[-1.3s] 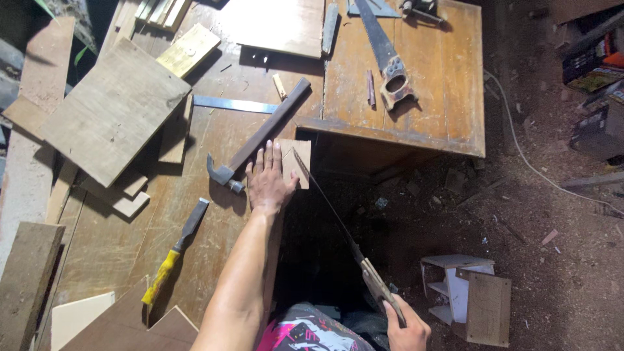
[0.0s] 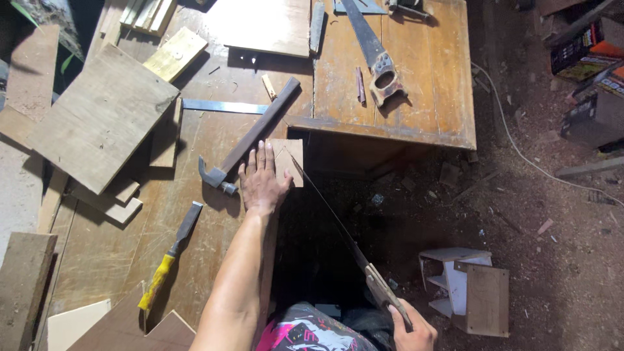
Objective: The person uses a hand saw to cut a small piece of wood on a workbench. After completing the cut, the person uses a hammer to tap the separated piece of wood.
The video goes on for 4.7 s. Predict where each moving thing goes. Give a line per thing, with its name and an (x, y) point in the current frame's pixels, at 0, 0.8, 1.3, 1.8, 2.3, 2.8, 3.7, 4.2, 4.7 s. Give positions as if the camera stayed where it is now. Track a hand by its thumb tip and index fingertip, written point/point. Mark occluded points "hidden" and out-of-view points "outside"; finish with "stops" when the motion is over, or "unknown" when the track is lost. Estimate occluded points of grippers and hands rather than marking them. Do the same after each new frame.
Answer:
hand saw with light wooden handle: (355, 248) (355, 245) (356, 246) (355, 247) (351, 240) (349, 236) (349, 236) (351, 238) (353, 241)

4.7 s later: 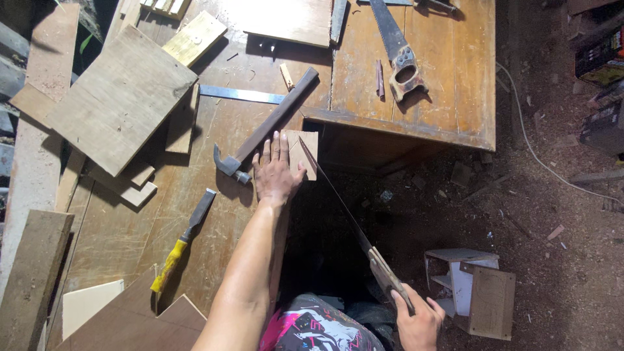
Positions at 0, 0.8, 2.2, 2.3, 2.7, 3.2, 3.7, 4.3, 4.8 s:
hand saw with light wooden handle: (362, 237) (369, 240) (321, 165) (307, 152) (304, 144) (316, 173) (318, 165) (307, 148) (318, 194)
left hand: (300, 164)/(282, 133) (299, 165)/(281, 135) (288, 163)/(275, 138) stops
right hand: (395, 297)/(402, 288) (406, 301)/(412, 293) (342, 215)/(344, 206) (334, 202)/(336, 197) (331, 198)/(330, 191) (337, 232)/(340, 224) (333, 220)/(337, 213) (325, 201)/(330, 196) (340, 247)/(342, 235)

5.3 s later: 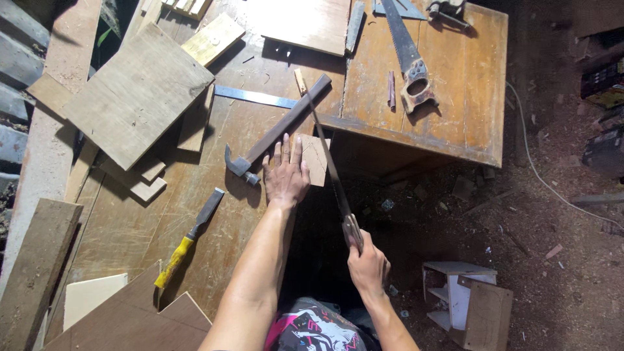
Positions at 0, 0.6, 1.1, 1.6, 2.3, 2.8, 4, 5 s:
hand saw with light wooden handle: (334, 178) (331, 181) (340, 210) (344, 217) (354, 229) (355, 232) (361, 237) (364, 241)
right hand: (353, 239)/(357, 230) (347, 236)/(350, 231) (358, 267)/(360, 263) (362, 272)/(365, 266) (374, 290)/(378, 278) (375, 290)/(377, 283) (384, 294)/(387, 284) (386, 295)/(391, 285)

